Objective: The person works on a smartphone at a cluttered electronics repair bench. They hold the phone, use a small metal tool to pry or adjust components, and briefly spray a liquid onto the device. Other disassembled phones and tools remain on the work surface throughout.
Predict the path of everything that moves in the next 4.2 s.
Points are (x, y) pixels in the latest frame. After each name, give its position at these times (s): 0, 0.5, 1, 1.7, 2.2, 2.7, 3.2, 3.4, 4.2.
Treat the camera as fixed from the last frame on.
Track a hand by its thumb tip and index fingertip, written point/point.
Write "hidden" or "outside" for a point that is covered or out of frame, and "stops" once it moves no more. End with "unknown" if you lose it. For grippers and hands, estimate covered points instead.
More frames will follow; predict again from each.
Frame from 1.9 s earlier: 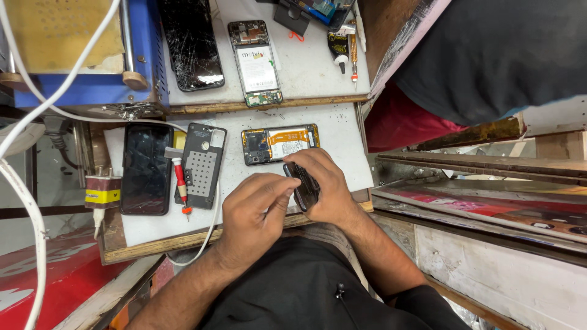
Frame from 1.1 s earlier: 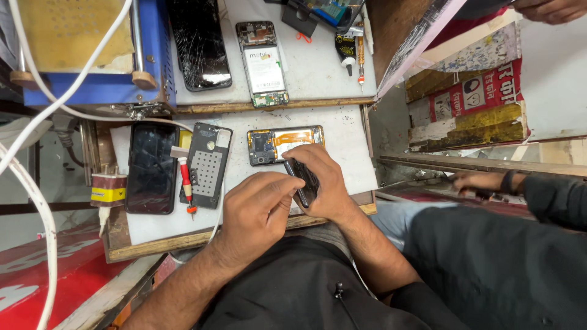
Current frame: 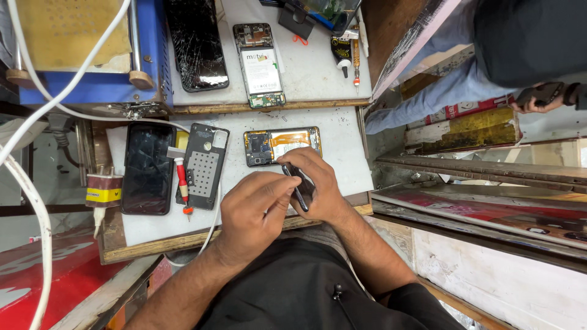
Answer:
black smartphone: (299, 186) (301, 184) (300, 186) (307, 196) (301, 191) (301, 189) (301, 187) (300, 186) (301, 191)
small metal pry tool: hidden (280, 200) hidden hidden hidden hidden (274, 213) hidden hidden
left hand: (291, 191)/(297, 180) (293, 193)/(301, 183) (291, 194)/(300, 185) (292, 191)/(295, 175) (299, 203)/(297, 196) (295, 202)/(294, 197) (292, 198)/(291, 193) (289, 197)/(288, 193) (291, 192)/(287, 187)
right hand: (283, 186)/(282, 159) (288, 185)/(286, 159) (284, 186)/(285, 158) (294, 193)/(283, 167) (285, 191)/(281, 165) (283, 188)/(283, 162) (280, 187)/(283, 161) (281, 185)/(283, 161) (291, 190)/(282, 165)

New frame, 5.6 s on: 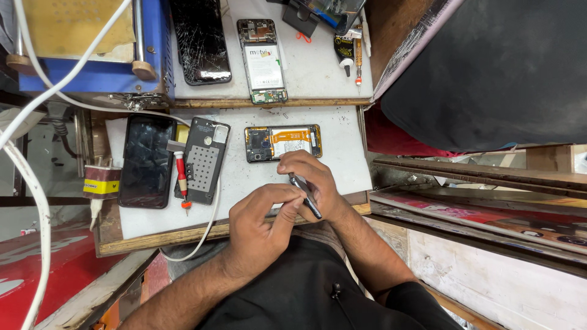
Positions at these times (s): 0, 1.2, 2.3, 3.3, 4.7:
black smartphone: (305, 195) (299, 193) (300, 196) (302, 193) (296, 188)
left hand: (297, 201)/(294, 194) (296, 208)/(296, 204) (295, 209)/(294, 206) (293, 204)/(292, 201) (289, 201)/(290, 197)
right hand: (284, 195)/(281, 169) (284, 206)/(270, 177) (284, 212)/(272, 180) (284, 207)/(273, 176) (283, 187)/(273, 163)

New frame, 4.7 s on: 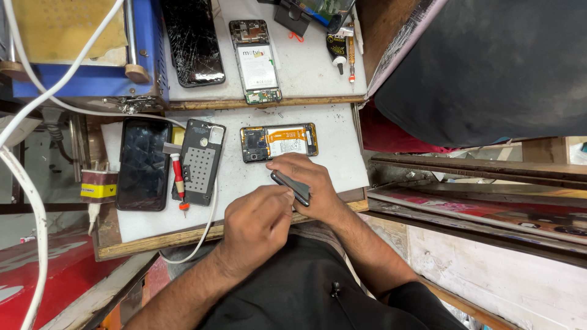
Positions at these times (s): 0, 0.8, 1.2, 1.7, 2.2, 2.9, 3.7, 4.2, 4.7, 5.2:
black smartphone: (293, 187) (300, 196) (294, 188) (293, 185) (295, 181) (300, 186) (297, 188) stops
left hand: (286, 201)/(286, 196) (287, 197)/(290, 183) (287, 206)/(297, 193) (285, 200)/(292, 187) (288, 197)/(296, 185) (292, 189)/(288, 174) (294, 199)/(291, 192) stops
right hand: (280, 187)/(269, 163) (282, 197)/(269, 173) (276, 189)/(269, 166) (281, 182)/(272, 158) (281, 179)/(276, 154) (279, 183)/(274, 158) (274, 194)/(271, 164) (272, 193)/(270, 164) (281, 201)/(271, 165) (273, 195)/(271, 166)

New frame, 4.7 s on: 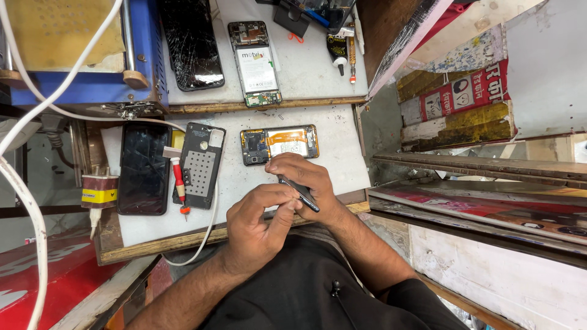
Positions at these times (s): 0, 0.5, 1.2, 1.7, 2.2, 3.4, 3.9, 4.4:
small metal pry tool: (271, 214) (272, 213) (268, 214) (270, 215) (272, 215) (267, 215) (273, 214) (281, 202)
right hand: (281, 204)/(272, 167) (273, 197)/(271, 168) (276, 200)/(270, 167) (273, 192)/(271, 166) (281, 204)/(270, 169) (275, 197)/(272, 165) (276, 198)/(273, 164) (274, 184)/(273, 163)

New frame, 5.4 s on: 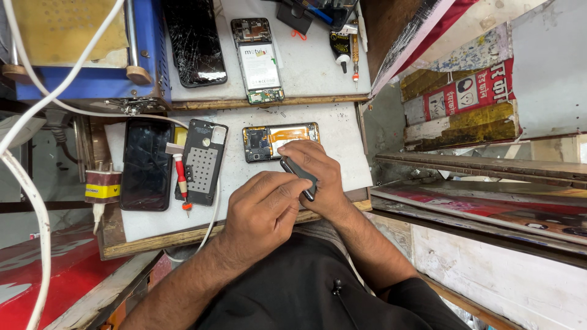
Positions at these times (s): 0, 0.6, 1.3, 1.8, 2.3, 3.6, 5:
black smartphone: (300, 177) (301, 174) (304, 182) (304, 182) (308, 186) (302, 183) (302, 185)
small metal pry tool: hidden hidden hidden hidden hidden (281, 201) (273, 211)
left hand: (293, 192)/(303, 179) (291, 189)/(303, 177) (292, 189)/(291, 181) (300, 196)/(299, 190) (295, 195)/(291, 189) (299, 199)/(295, 196) (293, 193)/(288, 190)
right hand: (284, 172)/(280, 149) (288, 169)/(282, 146) (281, 181)/(283, 151) (280, 179)/(282, 153) (287, 193)/(283, 156) (283, 178)/(283, 153) (283, 178)/(280, 155)

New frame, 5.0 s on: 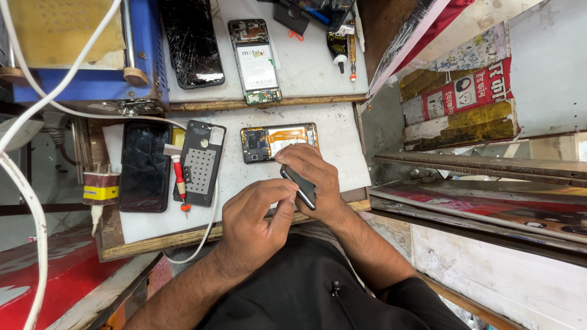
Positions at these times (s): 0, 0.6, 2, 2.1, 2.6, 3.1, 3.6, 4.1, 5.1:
black smartphone: (300, 186) (301, 184) (306, 193) (309, 198) (318, 262) (309, 216) (299, 195) (294, 188) (295, 185)
small metal pry tool: (271, 212) hidden (263, 220) (256, 221) hidden hidden hidden hidden hidden
left hand: (291, 194)/(286, 190) (295, 202)/(293, 198) (287, 213)/(285, 206) (274, 217)/(274, 209) (225, 225)/(220, 215) (279, 260)/(266, 257) (292, 208)/(283, 202) (291, 198)/(286, 192) (297, 203)/(293, 196)
right hand: (281, 179)/(278, 156) (280, 180)/(283, 154) (280, 197)/(276, 172) (283, 192)/(276, 177) (306, 284)/(289, 275) (292, 233)/(270, 207) (273, 203)/(265, 173) (277, 189)/(265, 162) (276, 192)/(268, 160)

